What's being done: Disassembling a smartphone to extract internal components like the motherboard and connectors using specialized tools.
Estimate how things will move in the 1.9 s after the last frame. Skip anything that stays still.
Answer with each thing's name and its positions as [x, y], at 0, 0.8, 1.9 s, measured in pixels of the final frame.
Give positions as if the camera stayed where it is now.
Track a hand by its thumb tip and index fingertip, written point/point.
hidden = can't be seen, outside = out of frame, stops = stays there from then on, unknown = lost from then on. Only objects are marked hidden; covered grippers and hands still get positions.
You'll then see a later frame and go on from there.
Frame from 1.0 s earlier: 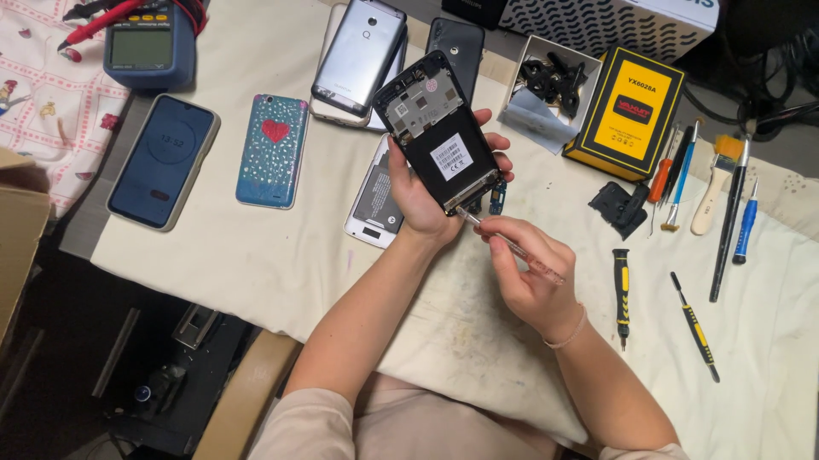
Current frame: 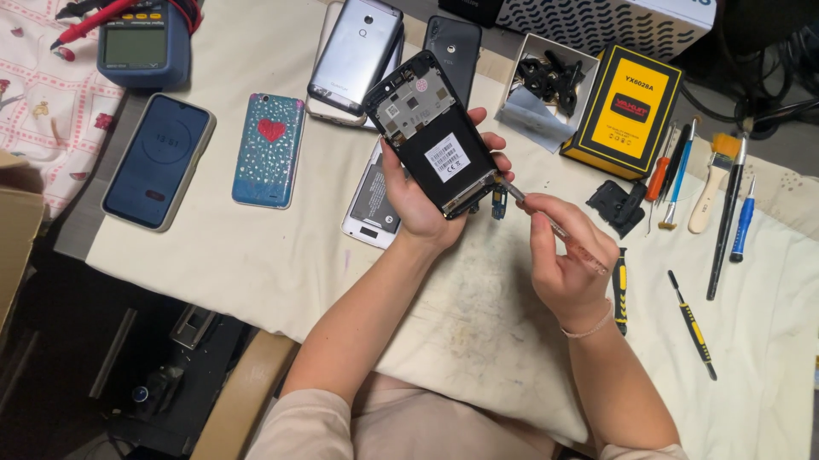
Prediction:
opened black smartphone chassis: [430, 134] [430, 133] [450, 138]
small brush with clear pink handle: [552, 225] [509, 257] [550, 246]
left hand: [380, 143]/[482, 107] [378, 141]/[482, 108] [396, 138]/[504, 121]
right hand: [541, 210]/[528, 200] [493, 244]/[479, 234] [539, 227]/[526, 216]

